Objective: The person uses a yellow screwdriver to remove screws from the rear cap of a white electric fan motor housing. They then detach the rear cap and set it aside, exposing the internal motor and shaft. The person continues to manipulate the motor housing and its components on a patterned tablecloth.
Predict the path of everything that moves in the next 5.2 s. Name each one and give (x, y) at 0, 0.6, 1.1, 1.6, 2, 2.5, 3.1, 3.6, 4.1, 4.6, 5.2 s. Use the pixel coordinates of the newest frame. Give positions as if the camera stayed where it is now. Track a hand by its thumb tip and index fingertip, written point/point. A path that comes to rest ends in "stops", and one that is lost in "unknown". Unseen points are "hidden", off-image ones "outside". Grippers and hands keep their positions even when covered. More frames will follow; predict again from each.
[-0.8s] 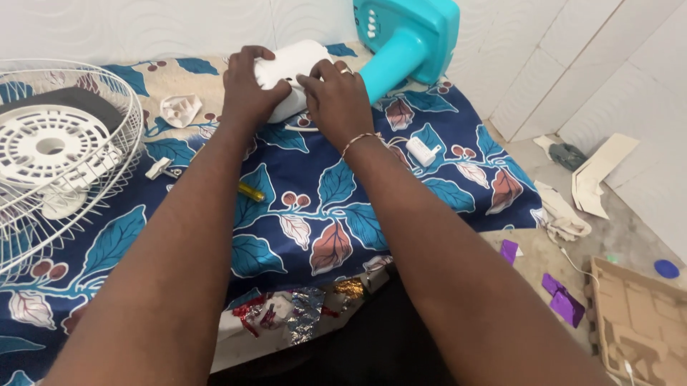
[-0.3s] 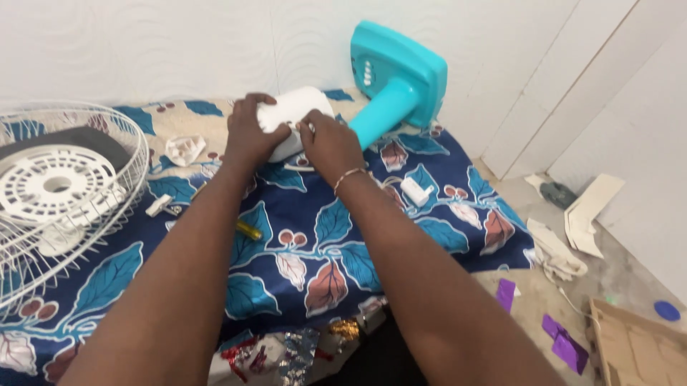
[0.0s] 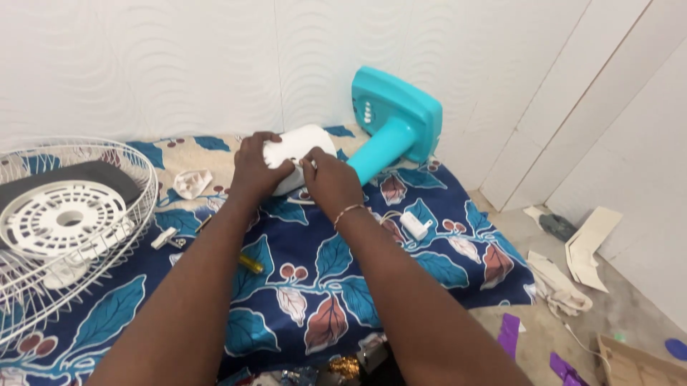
right hand: (304, 162)/(310, 162) (306, 167)/(308, 162) (310, 174)/(304, 157) (308, 173)/(313, 154) (309, 172)/(315, 163) (309, 167)/(316, 159) (313, 173)/(310, 165) (312, 170)/(311, 163) (308, 171)/(309, 159) (315, 174)/(315, 161) (316, 173)/(322, 173)

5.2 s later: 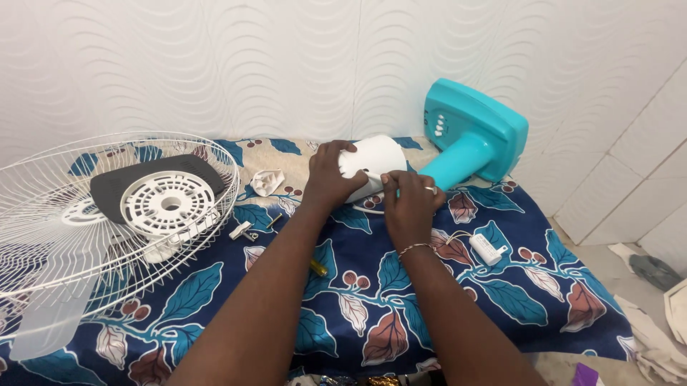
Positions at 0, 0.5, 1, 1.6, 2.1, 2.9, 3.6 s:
left hand: (362, 175)/(351, 148) (364, 177)/(353, 149) (362, 178)/(352, 150) (364, 180)/(354, 150) (366, 182)/(355, 152) (357, 190)/(348, 147) (355, 191)/(344, 147)
right hand: (384, 181)/(390, 181) (383, 193)/(384, 183) (385, 192)/(383, 184) (384, 191)/(387, 180) (385, 193)/(387, 186) (365, 193)/(377, 176) (365, 196)/(374, 183)

